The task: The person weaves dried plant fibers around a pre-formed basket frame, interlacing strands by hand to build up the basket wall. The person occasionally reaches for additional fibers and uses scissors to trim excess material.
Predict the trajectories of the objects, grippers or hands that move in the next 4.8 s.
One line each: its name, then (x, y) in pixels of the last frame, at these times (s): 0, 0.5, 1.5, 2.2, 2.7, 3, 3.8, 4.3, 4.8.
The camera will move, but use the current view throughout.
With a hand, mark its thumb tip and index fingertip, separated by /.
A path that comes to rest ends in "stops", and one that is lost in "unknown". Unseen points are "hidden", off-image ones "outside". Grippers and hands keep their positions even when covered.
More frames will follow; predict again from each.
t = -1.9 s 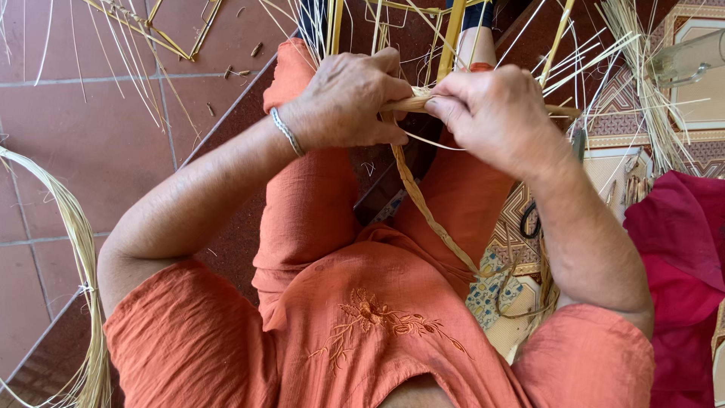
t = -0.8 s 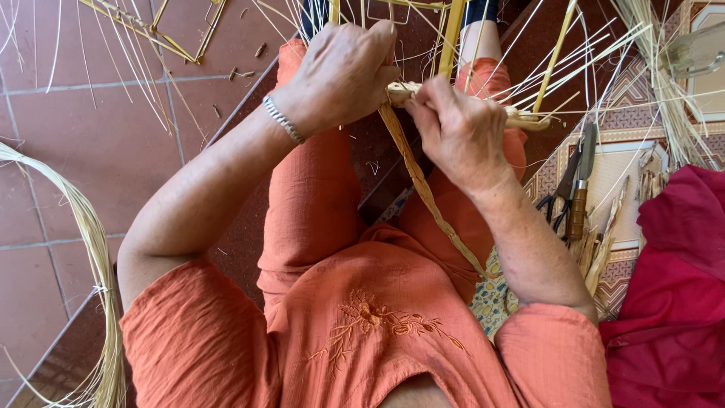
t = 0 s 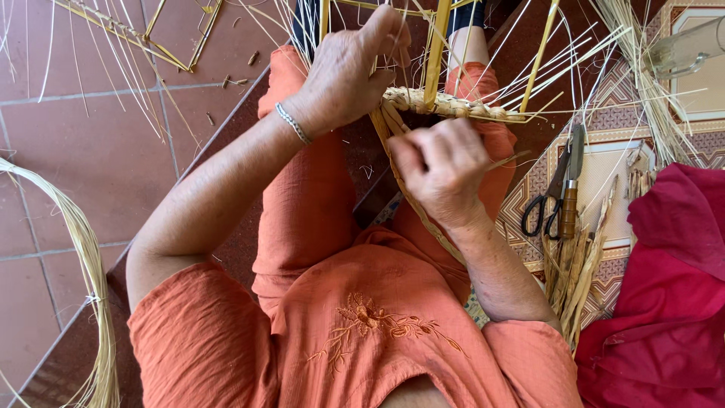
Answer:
yellow wire basket frame with woven base: (425, 68) (430, 60) (437, 53) (437, 55) (464, 70) (474, 45) (471, 44) (443, 55) (431, 50)
dried tan fiber strand: hidden hidden hidden hidden hidden hidden (602, 269) (520, 144) (514, 140)
left hand: (384, 67)/(396, 27) (393, 72)/(395, 58) (423, 135)/(412, 94) (420, 103)/(410, 90) (423, 68)/(416, 60) (420, 55)/(411, 59) (425, 69)/(420, 59) (395, 102)/(403, 101) (407, 69)/(415, 23)
right hand: (394, 134)/(413, 139) (423, 128)/(430, 106) (505, 75)/(512, 81) (421, 84)/(452, 91) (460, 140)/(467, 153) (502, 203)/(491, 210) (615, 196)/(619, 198) (426, 98)/(441, 97) (422, 103)/(436, 95)

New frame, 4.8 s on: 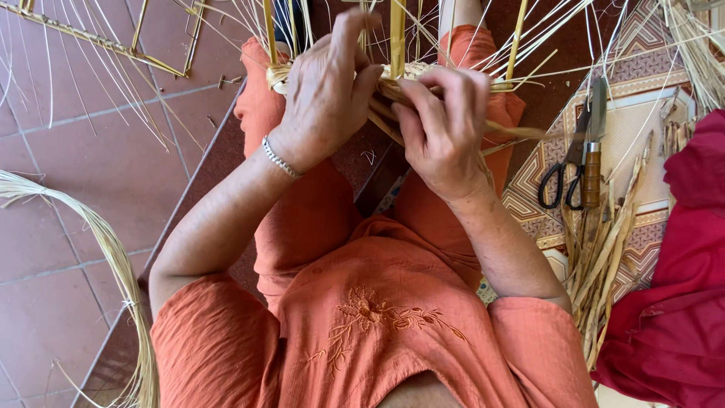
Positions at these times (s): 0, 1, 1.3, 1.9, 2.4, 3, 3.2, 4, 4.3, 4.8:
yellow wire basket frame with woven base: (391, 48) (390, 41) (382, 37) (384, 34) (389, 39) (388, 43) (393, 47) (385, 50) (391, 53) (438, 32)
dried tan fiber strand: (493, 129) (446, 41) (377, 18) (387, 34) (407, 56) (424, 60) (415, 60) (543, 134) (514, 167) (445, 185)
left hand: (371, 70)/(368, 23) (393, 81)/(381, 68) (371, 59)/(357, 40) (372, 62)/(377, 76) (371, 91)/(380, 60) (377, 101)/(386, 74) (382, 105)/(388, 76) (394, 110)/(416, 77) (392, 83)/(409, 80) (407, 94)/(422, 97)
right hand: (392, 102)/(404, 93) (446, 45)/(458, 50) (411, 53)/(414, 47) (386, 48)/(376, 29) (421, 67)/(421, 67) (426, 60)/(446, 41) (413, 64)/(414, 51) (512, 119)/(489, 125) (475, 163)/(457, 167) (472, 247)/(457, 254)

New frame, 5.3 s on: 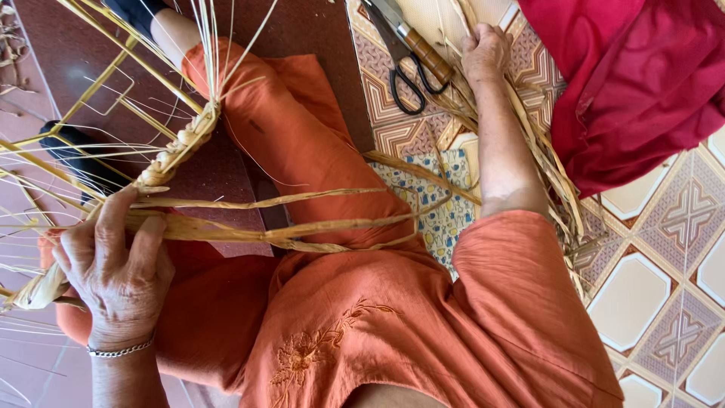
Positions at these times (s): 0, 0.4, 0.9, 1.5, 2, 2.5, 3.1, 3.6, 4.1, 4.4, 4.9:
yellow wire basket frame with woven base: (102, 142) (60, 193) (62, 229) (72, 216) (71, 214) (72, 207) (66, 212) (68, 214) (76, 205) (66, 211) (53, 219)
dried tan fiber strand: (294, 231) (269, 249) (231, 289) (224, 224) (217, 203) (216, 203) hidden hidden hidden hidden hidden
long dried tan fiber strand: (515, 113) (490, 84) (233, 172) (238, 224) (195, 179) (213, 146) (182, 167) (197, 159) (198, 160) (229, 190) hidden
left hand: (142, 228)/(155, 231) (145, 243)/(150, 237) (146, 269)/(126, 262) (135, 233)/(124, 221) (147, 218)/(133, 208) (138, 223)/(105, 215) (189, 197)/(137, 205) (152, 215)/(126, 232) (143, 208)/(128, 221) (130, 187)/(83, 197) (76, 189)/(48, 193)
right hand: (465, 42)/(471, 33) (419, 15)/outside (143, 218)/(141, 211) (156, 204)/(167, 193) (200, 188)/(182, 177) (202, 164)/(193, 155) (159, 219)/(191, 215) (169, 176)/(176, 154) (174, 177)/(187, 154) (205, 185)/(225, 187) (133, 214)/(116, 203)

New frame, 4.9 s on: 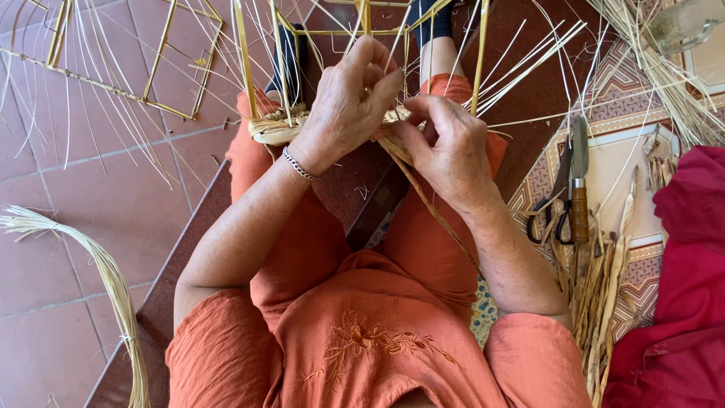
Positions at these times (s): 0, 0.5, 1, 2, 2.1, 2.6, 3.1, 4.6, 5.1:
yellow wire basket frame with woven base: (362, 74) (359, 75) (359, 76) (365, 87) (362, 87) (353, 89) (357, 86) (357, 85) (356, 79)
left hand: (399, 73)/(385, 58) (403, 42)/(386, 41) (380, 95)/(367, 64) (406, 113)/(402, 90) (406, 114)/(401, 81) (354, 121)/(346, 83) (346, 92)/(328, 112) (400, 105)/(380, 24) (392, 121)/(380, 124)
right hand: (401, 121)/(406, 106) (397, 113)/(399, 107) (392, 107)/(394, 103) (425, 180)/(431, 178) (426, 180)/(428, 178) (391, 130)/(403, 127) (396, 127)/(408, 130) (446, 125)/(458, 118) (443, 128)/(457, 124)

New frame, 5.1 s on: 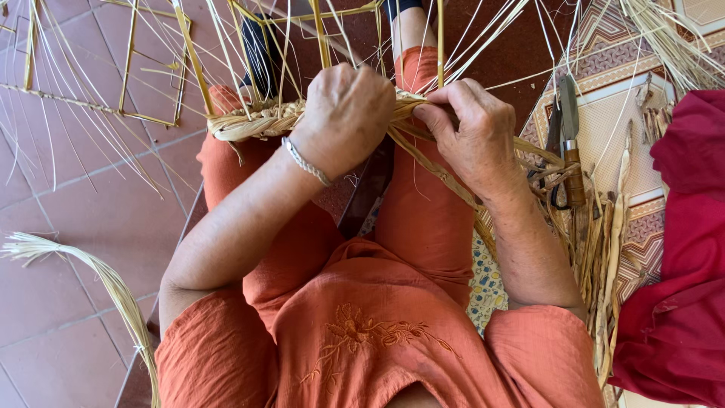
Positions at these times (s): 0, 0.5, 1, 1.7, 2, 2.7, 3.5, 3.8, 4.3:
left hand: (368, 105)/(355, 110) (401, 129)/(402, 96) (401, 110)/(407, 94) (416, 84)/(394, 79) (405, 85)/(391, 60) (423, 86)/(420, 84) (418, 133)/(425, 93) (430, 103)/(426, 84) (419, 108)/(420, 100)
right hand: (418, 107)/(432, 101) (427, 72)/(439, 66) (437, 85)/(446, 75) (421, 128)/(421, 143) (463, 97)/(452, 103) (429, 106)/(440, 112) (475, 69)/(483, 71) (488, 83)/(475, 78) (428, 82)/(453, 81)

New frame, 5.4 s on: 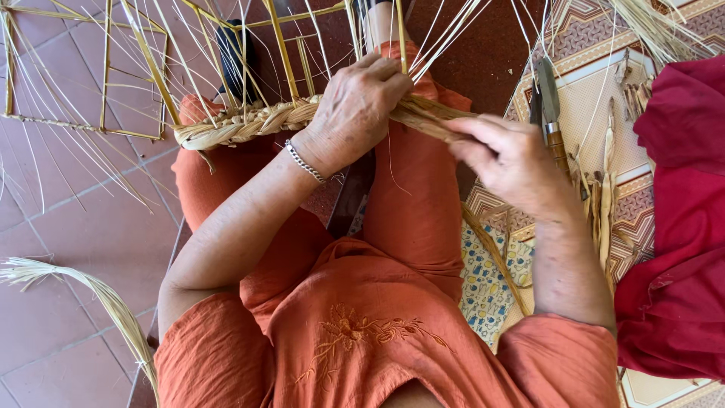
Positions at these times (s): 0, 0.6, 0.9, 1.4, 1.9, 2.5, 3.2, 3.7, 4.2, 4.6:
yellow wire basket frame with woven base: (289, 70) (316, 65) (285, 65) (287, 61) (289, 66) (289, 65) (250, 64) (212, 72) (326, 45) (368, 58)
left hand: (395, 86)/(405, 83) (422, 81)/(416, 42) (396, 56)/(377, 46) (406, 95)/(393, 80) (385, 101)/(396, 90) (411, 81)/(380, 106) (152, 78)/(159, 104) (104, 167)/(116, 179) (182, 129)/(190, 134) (209, 101)/(210, 124)
right hand: (452, 148)/(448, 126) (533, 82)/(561, 66) (426, 51)/(411, 37) (405, 42)/(387, 31) (458, 85)/(452, 74) (506, 90)/(505, 89) (431, 56)/(415, 62) (381, 16)/(365, 7) outside (598, 43)/(570, 39)

